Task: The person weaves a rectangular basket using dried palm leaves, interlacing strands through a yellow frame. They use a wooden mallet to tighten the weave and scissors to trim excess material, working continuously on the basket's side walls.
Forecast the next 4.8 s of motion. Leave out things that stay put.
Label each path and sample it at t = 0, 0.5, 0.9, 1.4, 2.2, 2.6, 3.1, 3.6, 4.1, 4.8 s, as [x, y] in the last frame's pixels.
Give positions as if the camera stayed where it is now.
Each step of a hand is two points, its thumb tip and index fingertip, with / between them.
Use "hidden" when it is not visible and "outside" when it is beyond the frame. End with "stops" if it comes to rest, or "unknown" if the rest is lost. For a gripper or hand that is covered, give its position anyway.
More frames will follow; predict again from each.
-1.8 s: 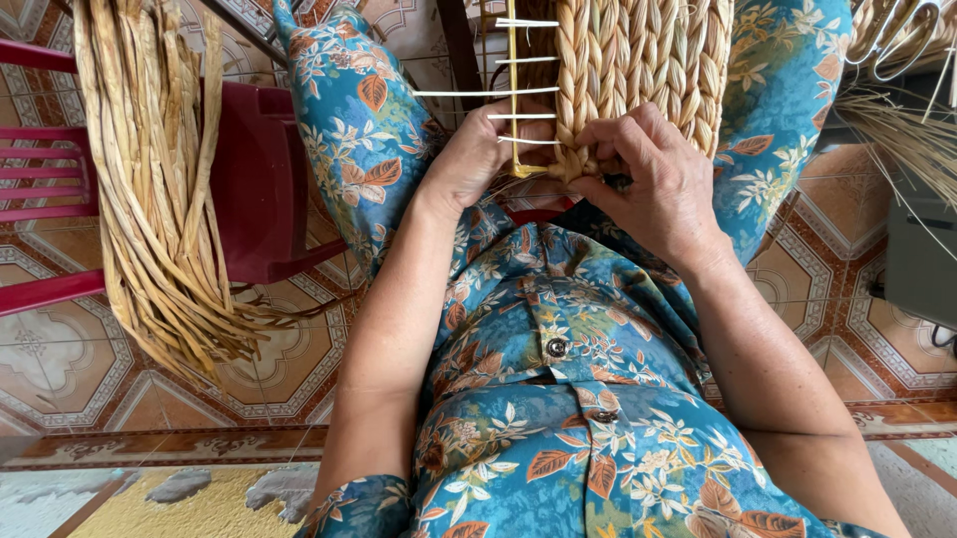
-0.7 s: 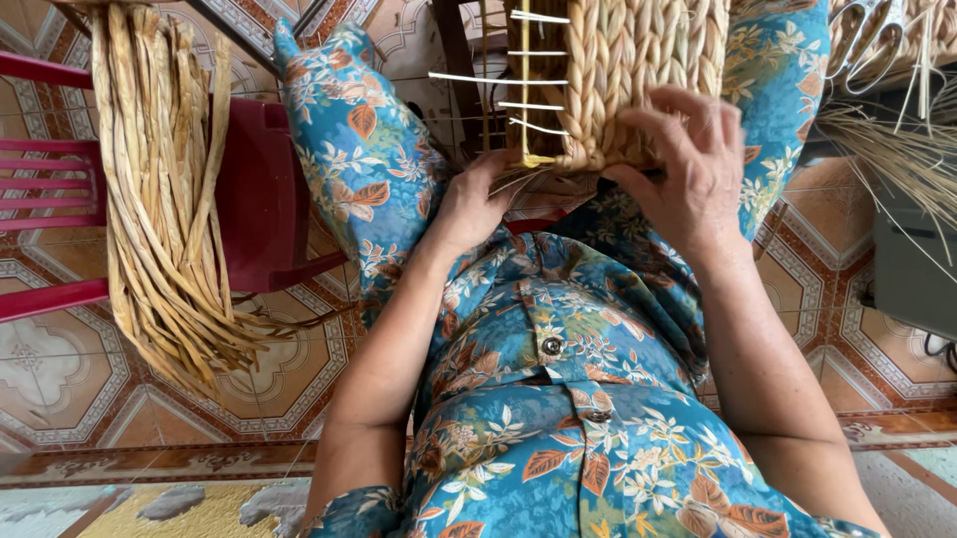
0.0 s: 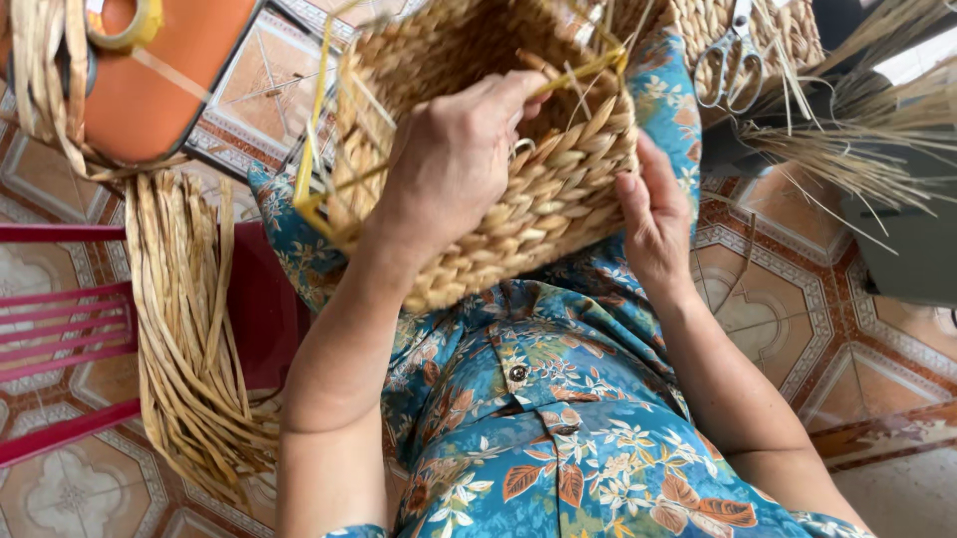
woven basket with yellow frame: [478, 149] [483, 167] [471, 188] [480, 185] [447, 182] [458, 175] [452, 174] [434, 179] [434, 179] [448, 170]
metal scissors: [737, 42] [737, 42] [715, 32] [732, 43] [665, 218] [582, 205] [575, 204] [561, 192] [544, 207] [621, 188]
thin pale stick offcuts: hidden hidden hidden hidden hidden hidden [409, 91] [316, 86] [374, 80] [441, 74]
left hand: [509, 108]/[541, 82] [535, 153]/[550, 105] [361, 272]/[306, 244] [356, 243]/[332, 194] [345, 251]/[331, 241] [450, 150]/[427, 126] [448, 121]/[423, 130] [345, 119]/[331, 94] [404, 107]/[390, 122] [513, 134]/[502, 112]
right hand: [624, 178]/[625, 133] [682, 153]/[662, 142] [695, 60]/[728, 31] [714, 48]/[744, 39] [661, 276]/[660, 187] [622, 245]/[584, 177] [617, 241]/[573, 188] [587, 250]/[563, 168] [579, 248]/[547, 192] [644, 249]/[636, 171]

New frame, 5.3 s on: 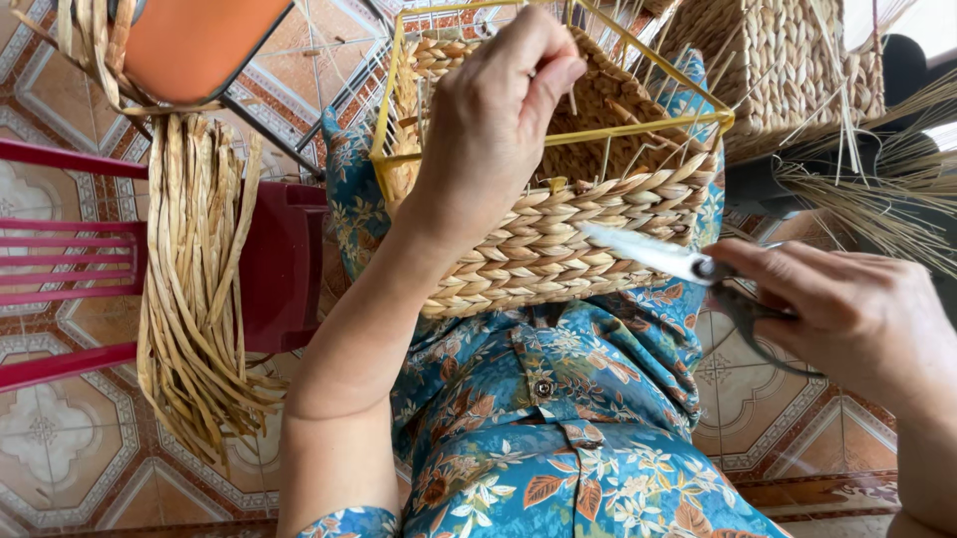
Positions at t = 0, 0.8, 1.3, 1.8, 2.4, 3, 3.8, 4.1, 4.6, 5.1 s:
woven basket with yellow frame: [553, 167] [553, 167] [553, 167] [533, 163] [535, 159] [546, 164] [554, 167] [555, 164] [543, 175] [552, 163]
metal scissors: [706, 271] [714, 210] [678, 286] [515, 289] [479, 276] [582, 288] [586, 272] [586, 284] [633, 315] [748, 261]
left hand: [595, 48]/[576, 55] [647, 92]/[635, 96] [318, 65]/[279, 35] [483, 237]/[496, 198] [470, 231]/[480, 199] [460, 218]/[478, 200] [565, 222]/[576, 197] [559, 221]/[570, 186] [570, 198]/[575, 156] [579, 186]/[570, 186]
right hand: [737, 294]/[729, 238] [733, 258]/[731, 196] [666, 304]/[682, 240] [598, 305]/[550, 252] [571, 277]/[519, 258] [615, 281]/[592, 256] [626, 280]/[593, 254] [614, 295]/[590, 254] [634, 304]/[631, 272] [643, 268]/[692, 240]

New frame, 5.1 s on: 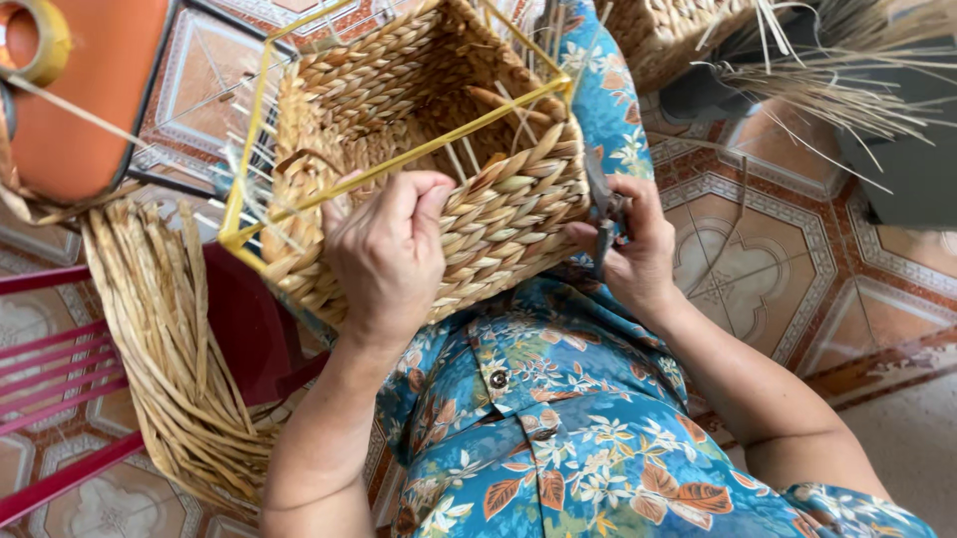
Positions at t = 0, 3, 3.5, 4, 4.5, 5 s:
woven basket with yellow frame: [419, 164] hidden hidden [425, 172] [492, 160] [274, 277]
metal scissors: [606, 217] [771, 27] stops
greenish dried leaf strip: hidden hidden hidden [629, 123] [679, 81] [269, 342]
right hand: [567, 229]/[605, 185] [659, 158]/[667, 157] [643, 136]/[658, 128] [631, 141]/[632, 142] [733, 270]/[741, 264] [621, 202]/[616, 209]

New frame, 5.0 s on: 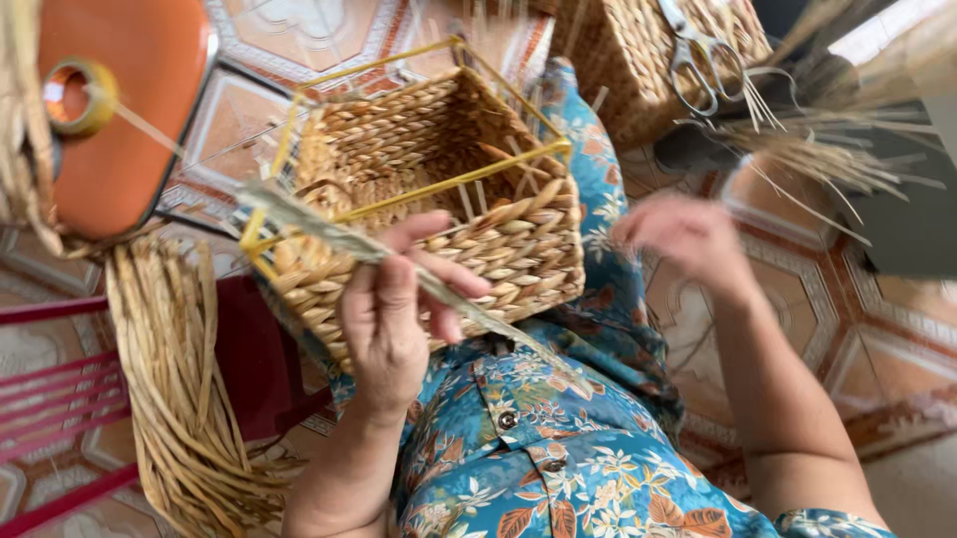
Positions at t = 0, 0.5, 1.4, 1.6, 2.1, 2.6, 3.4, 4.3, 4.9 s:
metal scissors: [691, 45] [720, 69] [572, 320] [554, 320] [546, 324] [554, 294] [538, 313] [574, 290] [726, 67]
greenish dried leaf strip: [396, 266] [526, 291] [535, 283] [533, 278] [537, 282] [534, 285] [526, 277] [524, 284] [456, 242]
left hand: [408, 259]/[448, 222] [525, 287]/[548, 274] [538, 293]/[535, 288] [536, 297]/[533, 286] [536, 300]/[541, 293] [532, 299]/[548, 287] [516, 286]/[520, 274] [514, 284]/[516, 279] [294, 335]/[286, 328]
right hand: [642, 234]/[636, 239] [726, 90]/[737, 70] [585, 372]/[614, 276] [568, 376]/[593, 279] [566, 379]/[579, 291] [562, 343]/[574, 275] [560, 365]/[565, 277] [585, 339]/[590, 265] [721, 91]/[757, 50]

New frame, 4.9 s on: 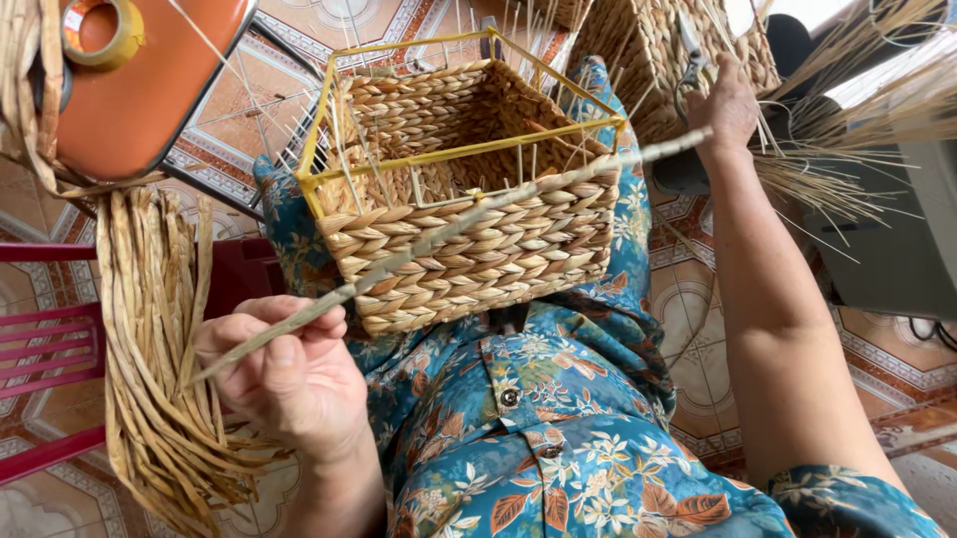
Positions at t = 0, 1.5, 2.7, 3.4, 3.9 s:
woven basket with yellow frame: [467, 187] [477, 188] [490, 179] stops
metal scissors: [694, 67] [550, 77] stops
greenish dried leaf strip: [449, 232] [644, 223] [479, 208] [465, 213] [470, 216]
left hand: [279, 335]/[269, 329] [413, 267]/[403, 244] [423, 214]/[421, 178] [428, 216]/[408, 232] [444, 243]/[435, 225]
right hand: [691, 91]/[721, 51] [668, 237]/[680, 230] [512, 201]/[526, 196] [494, 218]/[504, 212] [501, 222]/[502, 222]

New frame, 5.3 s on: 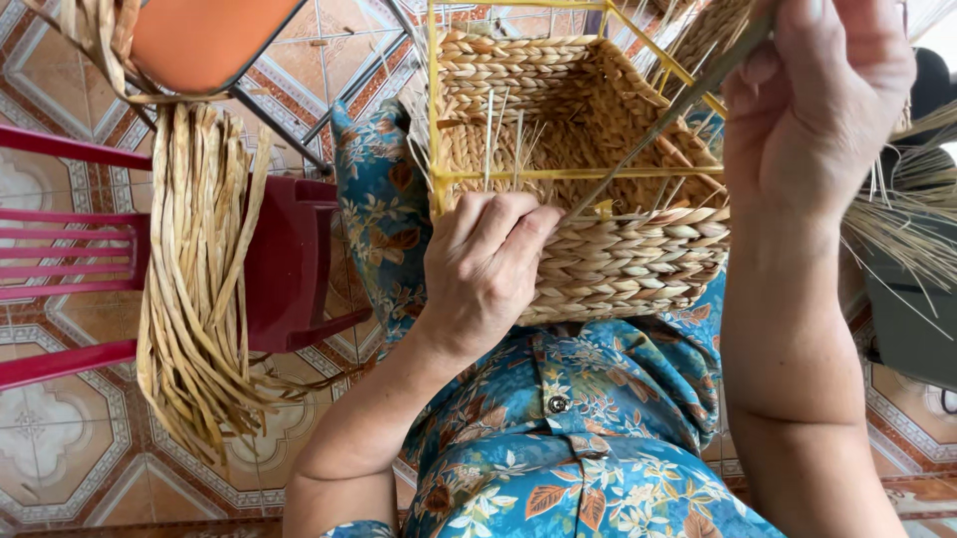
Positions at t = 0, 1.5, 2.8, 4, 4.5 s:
greenish dried leaf strip: [665, 120] [603, 210] [586, 103] [536, 241] [519, 277]
left hand: [545, 222]/[556, 205] [538, 213]/[550, 198] [525, 244]/[546, 209] [495, 341]/[481, 337] [500, 374]/[521, 323]
right hand: [814, 14]/[809, 7] [630, 134]/[631, 119] [563, 110]/[556, 106] [573, 207]/[582, 191] [567, 212]/[575, 197]

